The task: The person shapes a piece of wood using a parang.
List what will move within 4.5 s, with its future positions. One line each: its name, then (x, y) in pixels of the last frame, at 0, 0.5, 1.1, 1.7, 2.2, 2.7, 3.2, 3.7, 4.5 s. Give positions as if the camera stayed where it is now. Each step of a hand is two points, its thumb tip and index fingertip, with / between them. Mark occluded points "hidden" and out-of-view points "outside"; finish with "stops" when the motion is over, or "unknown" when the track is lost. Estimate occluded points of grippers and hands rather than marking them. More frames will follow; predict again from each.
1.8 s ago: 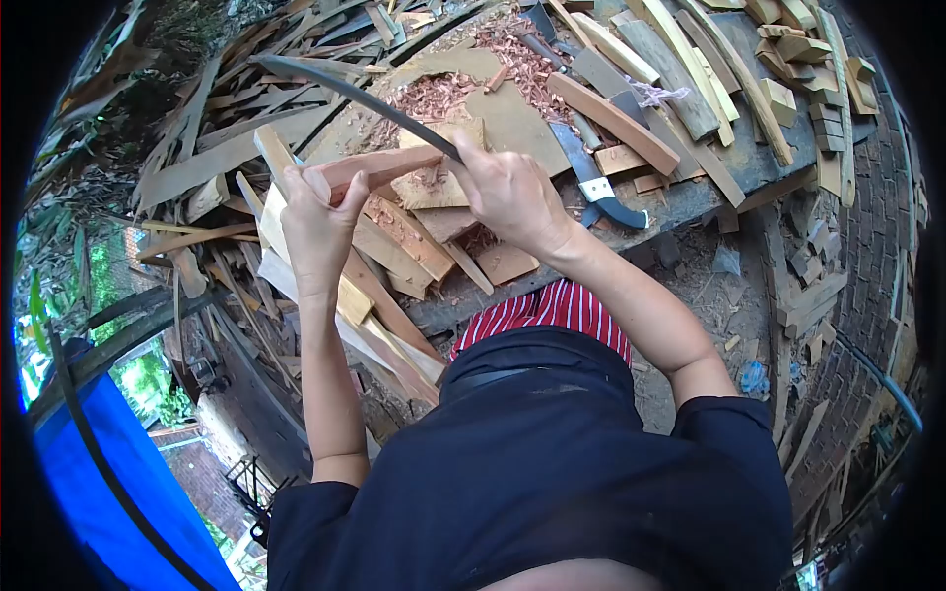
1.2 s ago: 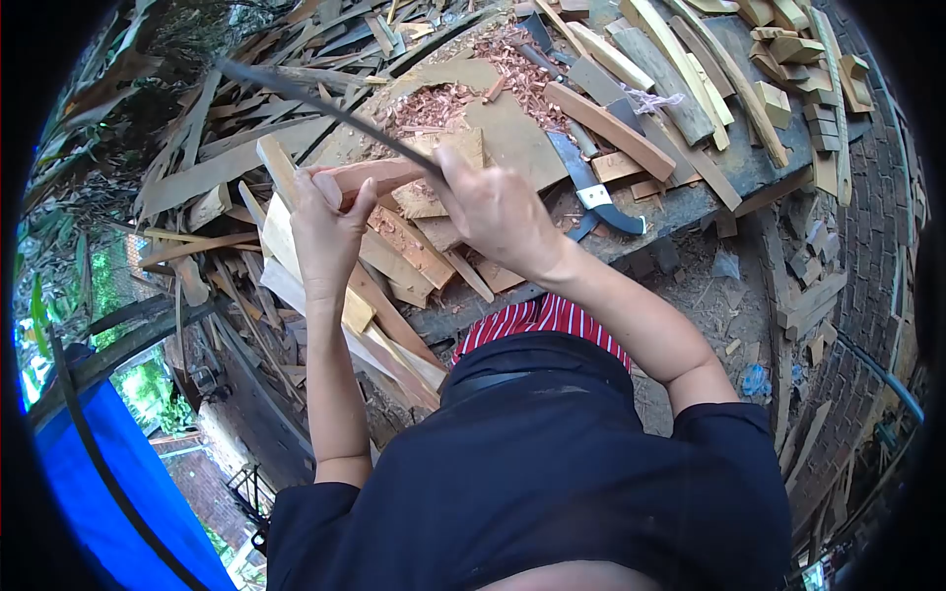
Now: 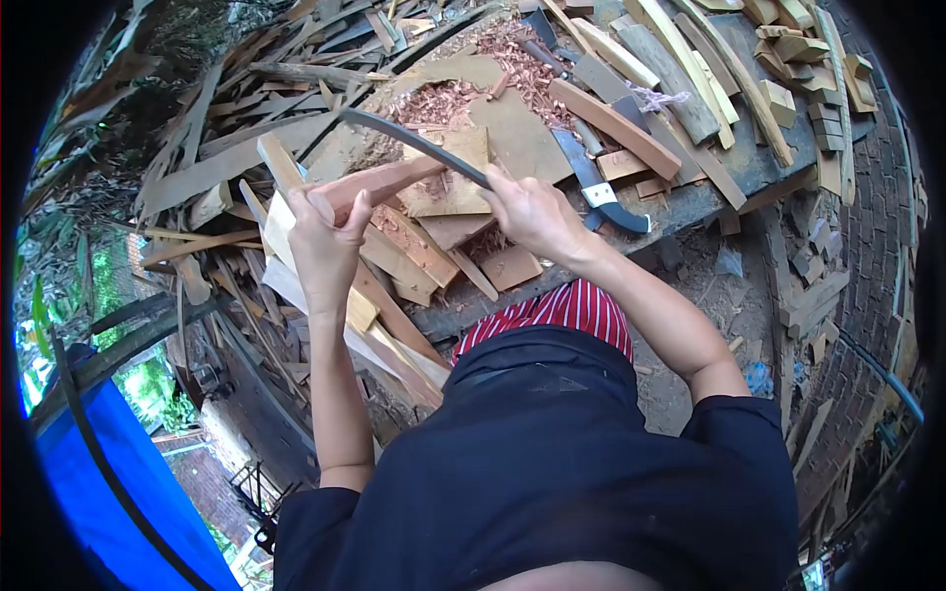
parang with dark curved blade: (440, 154) (429, 146) (417, 114) (410, 116) (412, 153) (383, 147) (400, 126) (403, 133) (414, 139)
left hand: (363, 194)/(325, 194) (365, 185)/(329, 188) (371, 182)/(333, 181) (370, 221)/(339, 190) (376, 201)/(337, 185) (378, 196)/(338, 185) (376, 190)/(337, 181) stops
right hand: (486, 195)/(491, 176) (481, 188)/(483, 163) (478, 164)/(481, 140) (471, 167)/(479, 161) (474, 196)/(478, 178) (455, 197)/(455, 167) (471, 193)/(474, 169) stops

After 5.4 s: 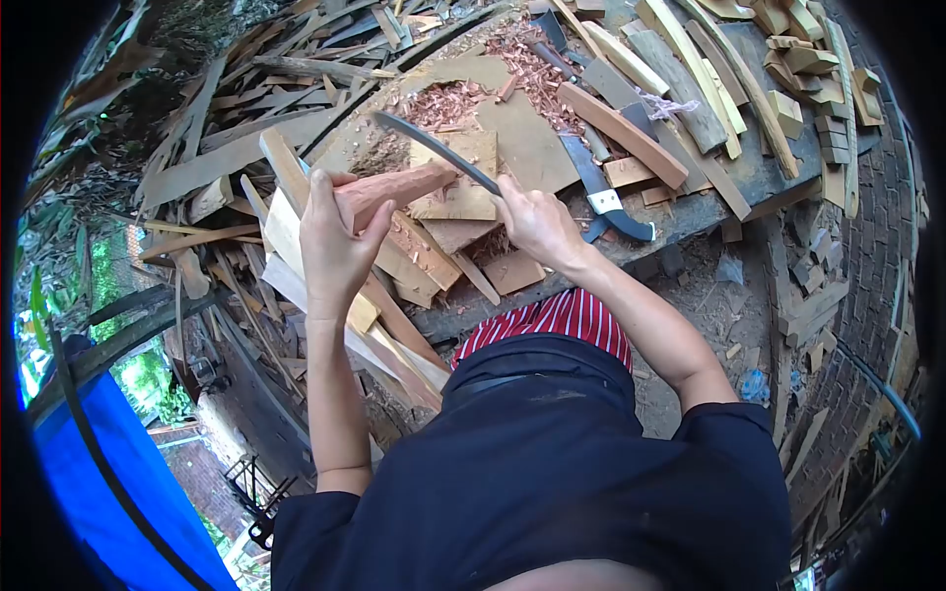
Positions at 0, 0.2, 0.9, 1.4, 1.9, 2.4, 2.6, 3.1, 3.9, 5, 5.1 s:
parang with dark curved blade: (454, 158) (420, 140) (446, 167) (435, 166) (416, 158) (403, 155) (471, 165) (453, 175) (446, 174) (449, 140) (423, 129)
reddish carved wood piece: (395, 189) (390, 190) (396, 192) (399, 203) (389, 204) (387, 195) (392, 197) (392, 193) (381, 190) (388, 207) (384, 203)
left hand: (383, 199)/(344, 180) (382, 205)/(346, 184) (394, 203)/(354, 181) (393, 222)/(361, 197) (381, 215)/(339, 203) (382, 200)/(341, 191) (382, 201)/(341, 191) (383, 193)/(344, 186) (364, 176)/(324, 176) (383, 220)/(335, 187) (376, 215)/(329, 197)
right hand: (499, 201)/(503, 187) (486, 196)/(493, 178) (498, 214)/(500, 195) (498, 208)/(500, 188) (486, 218)/(487, 189) (471, 219)/(475, 190) (510, 207)/(513, 191) (502, 223)/(504, 200) (492, 210)/(495, 191) (496, 196)/(503, 175) (485, 199)/(492, 166)

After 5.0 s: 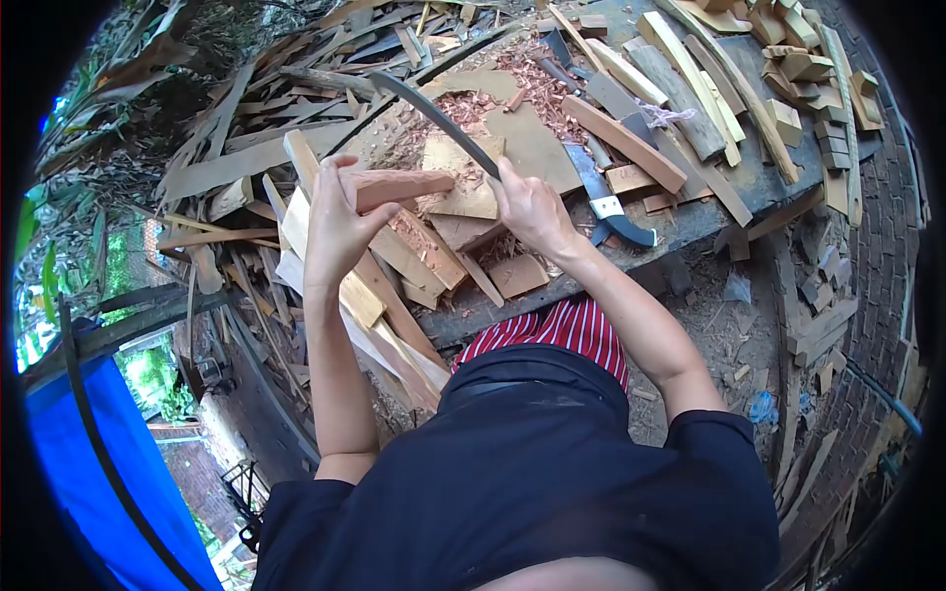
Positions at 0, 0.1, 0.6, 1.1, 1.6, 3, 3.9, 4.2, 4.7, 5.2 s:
parang with dark curved blade: (455, 133) (431, 118) (395, 151) (497, 132) (437, 193) (469, 180) (469, 172) (429, 167) (525, 140) (516, 161)
reddish carved wood piece: (396, 186) (394, 185) (381, 182) (382, 211) (381, 222) (389, 192) (387, 191) (388, 193) (398, 232) (454, 214)
left hand: (391, 197)/(350, 165) (386, 194)/(345, 177) (372, 181)/(339, 177) (367, 224)/(334, 217) (395, 232)/(360, 215) (384, 196)/(351, 187) (378, 193)/(344, 186) (381, 199)/(348, 190) (401, 280)/(378, 266) (440, 291)/(448, 273)
right hand: (497, 185)/(504, 167) (485, 182)/(491, 153) (454, 207)/(458, 184) (530, 176)/(540, 163) (490, 230)/(492, 213) (504, 213)/(510, 203) (513, 205)/(509, 185) (487, 210)/(491, 190) (561, 187)/(567, 171) (478, 123)/(488, 116)

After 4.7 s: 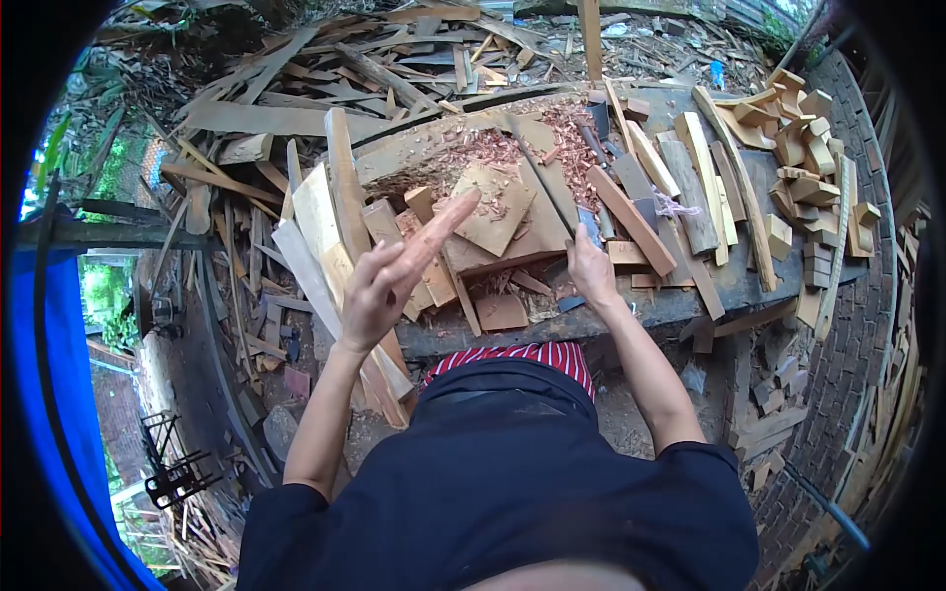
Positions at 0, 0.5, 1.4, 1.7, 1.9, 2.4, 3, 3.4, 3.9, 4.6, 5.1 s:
parang with dark curved blade: (551, 194) (544, 209) (544, 209) (544, 209) (544, 209) (544, 209) (566, 208) (577, 214) (579, 218) (578, 211) (579, 208)
reddish carved wood piece: (430, 236) (482, 238) (496, 229) (487, 226) (488, 223) (476, 216) (420, 188) (418, 192) (422, 186) (429, 207) (426, 230)
left hand: (416, 280)/(404, 260) (446, 302)/(463, 287) (281, 515)/(323, 566) (273, 504)/(271, 539) (258, 496)/(271, 530) (458, 276)/(482, 237) (419, 163)/(405, 158) (392, 159)/(376, 161) (406, 174)/(387, 163) (424, 161)/(453, 177) (393, 202)/(434, 214)
right hand: (570, 244)/(578, 231) (529, 167)/(536, 164) (544, 253)/(544, 267) (522, 256)/(541, 236) (518, 262)/(530, 238) (505, 262)/(504, 272) (577, 247)/(567, 249) (581, 261)/(584, 257) (569, 275)/(580, 263) (576, 263)/(591, 248) (584, 249)/(583, 242)

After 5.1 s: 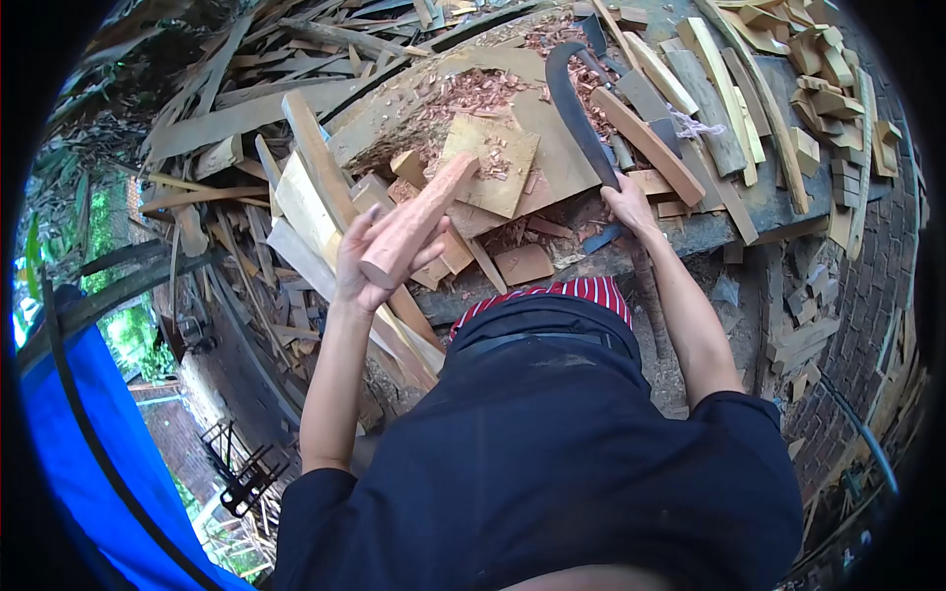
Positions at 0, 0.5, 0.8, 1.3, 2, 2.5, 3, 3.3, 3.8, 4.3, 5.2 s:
parang with dark curved blade: (588, 140) (533, 146) (490, 169) (482, 166) (436, 174) (446, 173) (462, 164) (475, 165) (472, 169) (469, 167) (469, 179)
reddish carved wood piece: (418, 220) (400, 197) (409, 191) (395, 170) (393, 175) (392, 182) (401, 180) (399, 178) (400, 178) (407, 198) (432, 216)
left hand: (372, 203)/(424, 197) (382, 210)/(351, 186) (404, 213)/(365, 192) (370, 159)/(349, 164) (362, 173)/(352, 185) (358, 185)/(361, 194) (370, 177)/(355, 188) (370, 175)/(352, 187) (376, 170)/(351, 178) (404, 218)/(356, 200) (417, 256)/(395, 223)
right hand: (603, 189)/(600, 178) (563, 197)/(565, 173) (532, 207)/(527, 180) (520, 190)/(515, 164) (502, 216)/(482, 183) (504, 208)/(487, 176) (515, 203)/(500, 177) (523, 201)/(513, 180) (523, 205)/(515, 186) (521, 208)/(508, 177) (528, 212)/(516, 187)

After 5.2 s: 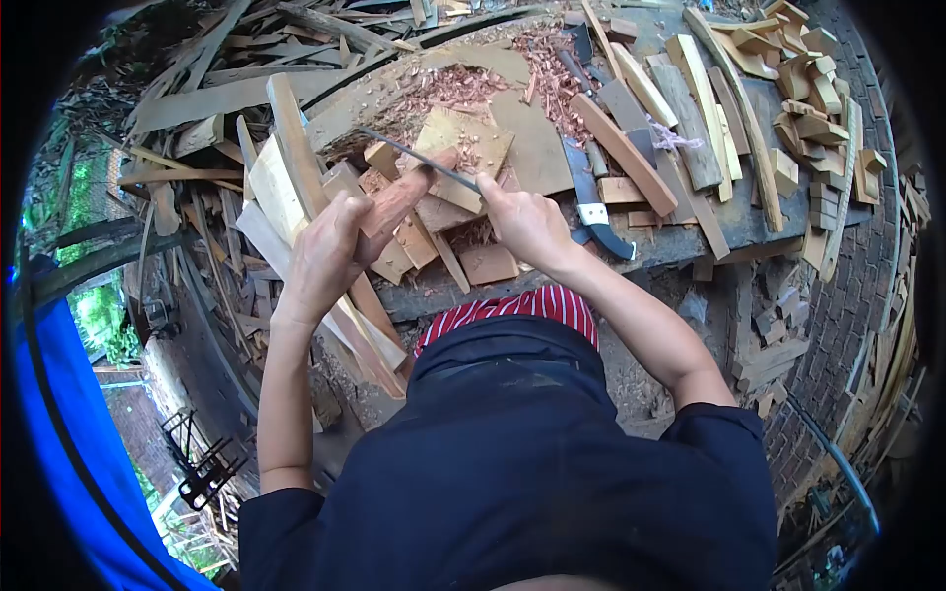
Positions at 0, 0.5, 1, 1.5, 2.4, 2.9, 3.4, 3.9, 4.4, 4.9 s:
parang with dark curved blade: (439, 168) (422, 186) (457, 163) (409, 173) (473, 160) (427, 146) (437, 163) (452, 156) (426, 164) (452, 154)
reddish carved wood piece: (398, 199) (402, 200) (401, 201) (399, 193) (393, 194) (400, 183) (387, 195) (393, 176) (403, 171) (397, 163)
left hand: (379, 239)/(359, 204) (373, 233)/(375, 212) (371, 228)/(373, 214) (365, 232)/(366, 211) (372, 225)/(372, 194) (371, 216)/(384, 174) (384, 215)/(375, 179) (393, 194)/(360, 164) (397, 192)/(361, 168) (391, 171)/(351, 154)
right hand: (495, 204)/(485, 179) (495, 223)/(481, 198) (501, 197)/(494, 173) (476, 213)/(472, 186) (515, 202)/(519, 184) (484, 210)/(480, 177) (492, 207)/(491, 184) (495, 197)/(493, 169) (487, 210)/(479, 180) (491, 195)/(486, 171)

